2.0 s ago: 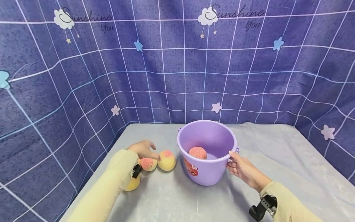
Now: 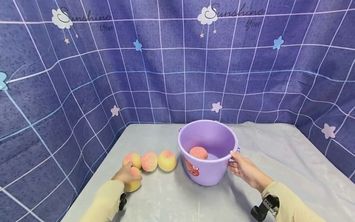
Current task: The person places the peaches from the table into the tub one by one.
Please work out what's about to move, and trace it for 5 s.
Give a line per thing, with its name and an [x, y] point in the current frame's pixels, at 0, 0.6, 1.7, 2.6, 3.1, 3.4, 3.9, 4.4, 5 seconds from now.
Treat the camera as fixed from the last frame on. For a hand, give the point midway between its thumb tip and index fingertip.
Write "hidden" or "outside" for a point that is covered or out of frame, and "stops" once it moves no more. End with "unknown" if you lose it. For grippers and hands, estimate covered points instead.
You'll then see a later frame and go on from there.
yellow peach with pink blush: [131, 180] [131, 180] [130, 179] [131, 178] [130, 174] [132, 170] [135, 165] [136, 161] [135, 155]
left hand: [133, 171] [135, 171] [131, 171] [132, 169] [131, 165] [135, 163] [138, 159] [139, 154] [139, 148]

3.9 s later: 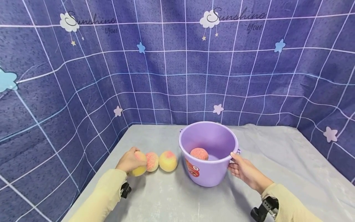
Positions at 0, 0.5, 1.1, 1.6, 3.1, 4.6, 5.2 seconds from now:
yellow peach with pink blush: [137, 164] [138, 159] [138, 153] [142, 150] [163, 138] [183, 128] [189, 127]
left hand: [139, 158] [140, 153] [141, 148] [145, 144] [165, 134] [183, 121] [190, 120]

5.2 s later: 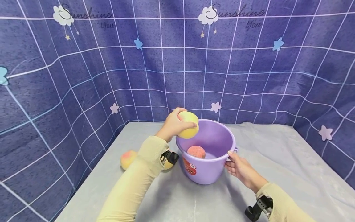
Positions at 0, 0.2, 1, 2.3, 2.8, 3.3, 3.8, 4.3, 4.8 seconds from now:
yellow peach with pink blush: [187, 125] [189, 124] [194, 128] [198, 127] [201, 126] [202, 126] [203, 126] [214, 152] [214, 152]
left hand: [187, 118] [190, 117] [195, 125] [200, 125] [202, 124] [203, 124] [204, 125] [199, 123] [198, 123]

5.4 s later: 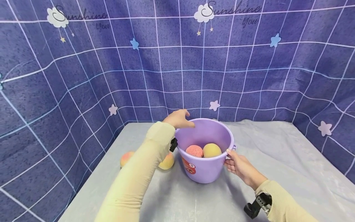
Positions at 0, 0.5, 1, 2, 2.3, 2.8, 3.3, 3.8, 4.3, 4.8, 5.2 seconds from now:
yellow peach with pink tip: [166, 160] [166, 160] [166, 160] [166, 160] [166, 160] [165, 159] [167, 158] [166, 155] [162, 149] [161, 144] [161, 142]
left hand: [188, 121] [178, 122] [168, 121] [165, 146] [164, 150] [166, 153] [169, 156] [169, 152] [164, 144] [162, 139] [162, 137]

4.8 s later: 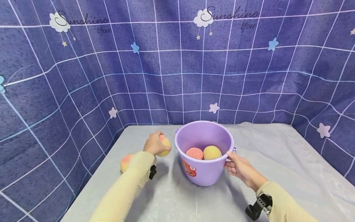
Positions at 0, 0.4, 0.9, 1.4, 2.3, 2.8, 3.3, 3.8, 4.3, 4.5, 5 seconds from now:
yellow peach with pink tip: [162, 146] [162, 143] [159, 141] [167, 131] [183, 128] [185, 130] [194, 129] [197, 129] stops
left hand: [162, 142] [162, 139] [160, 136] [166, 127] [184, 122] [188, 126] [196, 125] [200, 124] stops

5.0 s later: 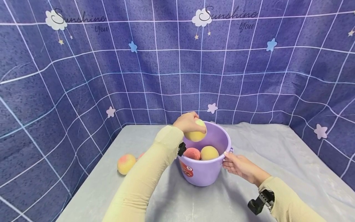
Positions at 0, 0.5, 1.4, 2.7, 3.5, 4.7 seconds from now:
yellow peach with pink tip: [195, 129] [187, 152] stops
left hand: [198, 125] [194, 122] [174, 128] [152, 136] [147, 150] [148, 160]

